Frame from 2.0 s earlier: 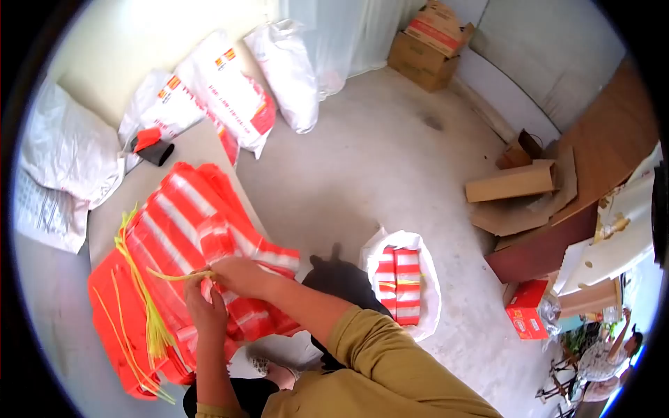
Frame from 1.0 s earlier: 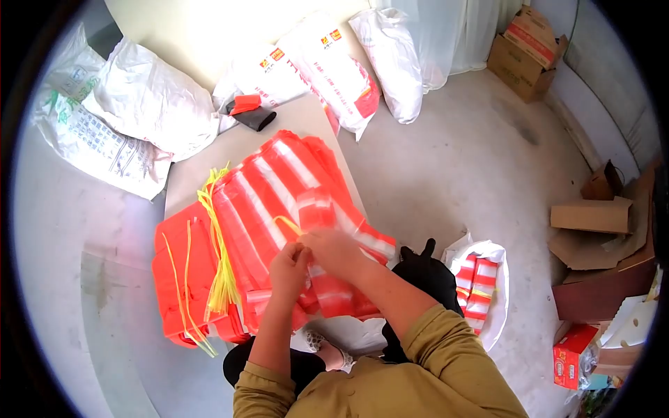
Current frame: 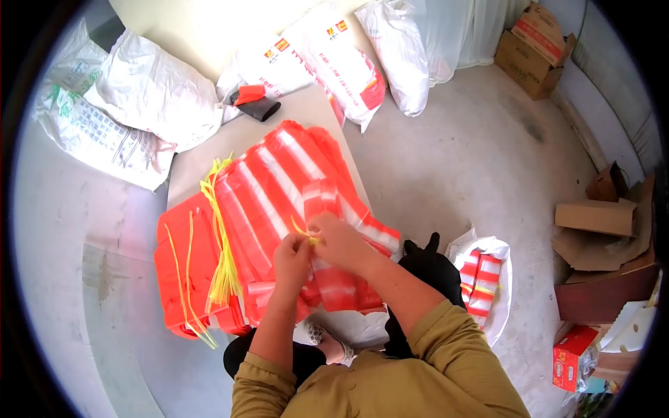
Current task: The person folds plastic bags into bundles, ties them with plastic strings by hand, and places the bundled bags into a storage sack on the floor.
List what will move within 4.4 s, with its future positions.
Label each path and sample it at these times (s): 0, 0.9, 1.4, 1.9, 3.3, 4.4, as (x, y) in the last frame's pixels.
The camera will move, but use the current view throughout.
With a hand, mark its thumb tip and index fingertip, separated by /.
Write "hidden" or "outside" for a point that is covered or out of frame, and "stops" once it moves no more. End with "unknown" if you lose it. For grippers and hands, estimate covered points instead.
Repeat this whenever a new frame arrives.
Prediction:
folded bundle of red-and-white striped plastic bags: (329, 245) (329, 246) (328, 270) (341, 255) (340, 255) (498, 259)
yellow plastic string: (310, 237) (313, 244) (322, 262) (338, 249) (337, 248) (500, 244)
left hand: (306, 239)/(308, 240) (327, 271)/(314, 251) (330, 289)/(326, 269) (345, 296)/(333, 274) (352, 308)/(354, 304) (344, 331)/(355, 330)
right hand: (317, 240)/(314, 228) (339, 241)/(334, 217) (335, 254)/(332, 224) (355, 240)/(350, 211) (339, 227)/(337, 211) (505, 298)/(511, 255)

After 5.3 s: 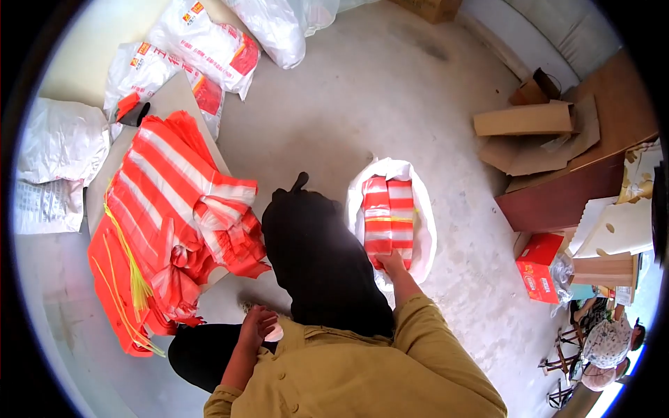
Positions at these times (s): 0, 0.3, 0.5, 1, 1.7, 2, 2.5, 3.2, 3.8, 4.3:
left hand: (255, 305)/(265, 307) (257, 306)/(266, 308) (258, 307)/(266, 308) (261, 309)/(268, 311) (266, 309)/(272, 311) stops
right hand: (375, 254)/(381, 247) (370, 258)/(385, 247) (372, 258)/(395, 243) (365, 255)/(362, 250) (363, 257)/(366, 258) (364, 256)/(365, 257) (372, 216)/(367, 199) (367, 209)/(369, 191) (370, 244)/(374, 225) (392, 235)/(394, 218)

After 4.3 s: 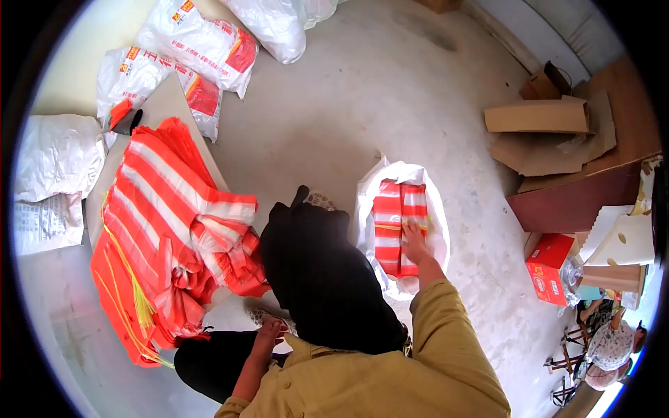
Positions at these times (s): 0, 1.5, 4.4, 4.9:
right hand: (402, 241)/(404, 223) (250, 279)/(253, 245) unknown

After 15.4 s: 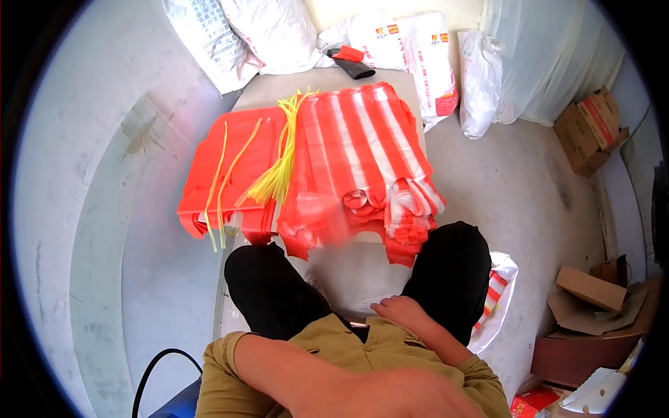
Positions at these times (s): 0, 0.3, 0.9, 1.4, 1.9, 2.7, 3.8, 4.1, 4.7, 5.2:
left hand: outside outside (364, 244)/(364, 235) (320, 199)/(312, 183) (321, 198)/(319, 201) (367, 255)/(362, 250) (335, 242)/(346, 213) stops

